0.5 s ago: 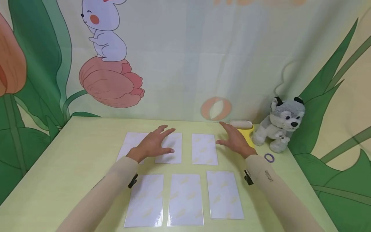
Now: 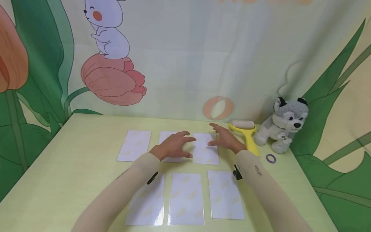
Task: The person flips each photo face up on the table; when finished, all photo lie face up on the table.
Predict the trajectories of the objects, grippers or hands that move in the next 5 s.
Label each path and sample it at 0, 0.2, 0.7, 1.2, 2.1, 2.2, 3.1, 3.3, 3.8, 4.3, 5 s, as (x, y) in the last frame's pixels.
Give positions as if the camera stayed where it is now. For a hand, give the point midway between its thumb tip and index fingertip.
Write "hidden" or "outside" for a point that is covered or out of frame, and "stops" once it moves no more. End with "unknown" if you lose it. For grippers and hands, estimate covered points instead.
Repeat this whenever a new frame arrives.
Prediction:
photo of a woman posing: (206, 149) (206, 149) (206, 149) (206, 149) (206, 149) (207, 148) (205, 144) (205, 141) (204, 138) (207, 131) (202, 137)
left hand: (194, 146) (196, 148) (199, 152) (198, 153) (199, 153) (199, 153) (203, 151) (204, 150) (206, 148) (205, 140) (200, 131)
right hand: (208, 132) (207, 133) (209, 132) (210, 129) (209, 132) (208, 132) (209, 129) (210, 127) (211, 125) (213, 121) (212, 118)

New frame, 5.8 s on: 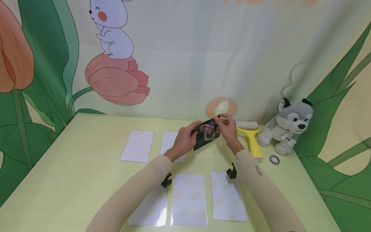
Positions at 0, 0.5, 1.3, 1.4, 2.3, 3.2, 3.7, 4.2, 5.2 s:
photo of a woman posing: (206, 133) (206, 129) (203, 124) (203, 125) (206, 134) (207, 142) (205, 139) (207, 141) (212, 147)
left hand: (198, 127) (195, 123) (191, 120) (192, 120) (197, 125) (197, 128) (194, 127) (197, 128) (203, 138)
right hand: (215, 115) (214, 119) (214, 122) (214, 123) (214, 124) (212, 127) (214, 131) (216, 137) (219, 142)

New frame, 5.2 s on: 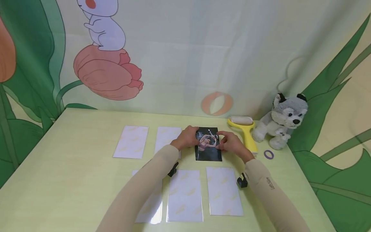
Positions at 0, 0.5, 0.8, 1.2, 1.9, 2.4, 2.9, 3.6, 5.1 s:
left hand: (199, 134) (199, 136) (198, 138) (195, 130) (172, 135) (162, 145) stops
right hand: (214, 138) (213, 139) (214, 138) (214, 132) (196, 126) (187, 126) (178, 128) (174, 126) (176, 125)

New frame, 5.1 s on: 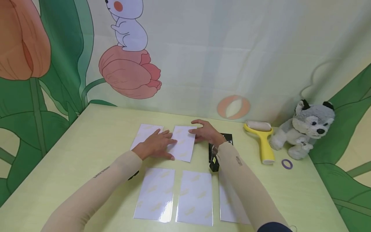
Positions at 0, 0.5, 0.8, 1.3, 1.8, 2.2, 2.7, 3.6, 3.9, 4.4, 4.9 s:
photo of a waterfall: (183, 143) (183, 143) (183, 140) (186, 132) (190, 127) (188, 132) (188, 132) (187, 127) (186, 122) (186, 120) (185, 124)
left hand: (176, 147) (177, 147) (179, 146) (187, 141) (185, 133) (182, 127) (181, 127) (177, 123) (175, 119) stops
right hand: (190, 126) (191, 127) (191, 125) (195, 119) (200, 115) (202, 114) (201, 114) (198, 115) (199, 117) stops

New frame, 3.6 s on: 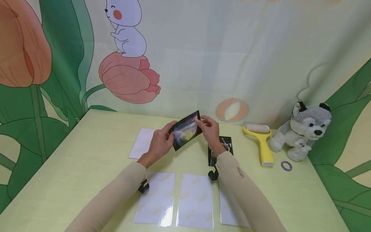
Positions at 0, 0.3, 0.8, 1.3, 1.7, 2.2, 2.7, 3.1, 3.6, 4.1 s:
photo of a waterfall: (186, 130) (185, 125) (185, 123) (184, 127) (185, 134) (186, 140) (187, 141) (185, 138) (183, 138) (184, 143)
right hand: (197, 118) (198, 120) (198, 120) (199, 121) (197, 122) (195, 124) (195, 124) (195, 127) (193, 137) (193, 143)

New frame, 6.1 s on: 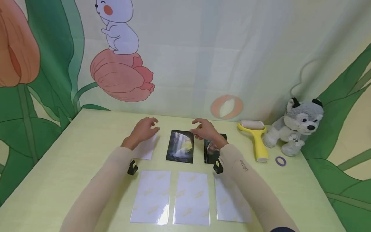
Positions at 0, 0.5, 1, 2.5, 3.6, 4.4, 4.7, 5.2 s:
photo with red detail: (144, 147) (144, 147) (144, 147) (140, 141) (149, 129) (154, 129) stops
left hand: (161, 124) (141, 140) (140, 146) (140, 145) (153, 138) (156, 130) (155, 126) (154, 125)
right hand: (190, 126) (172, 124) (159, 126) (153, 127) (164, 116) (167, 114) stops

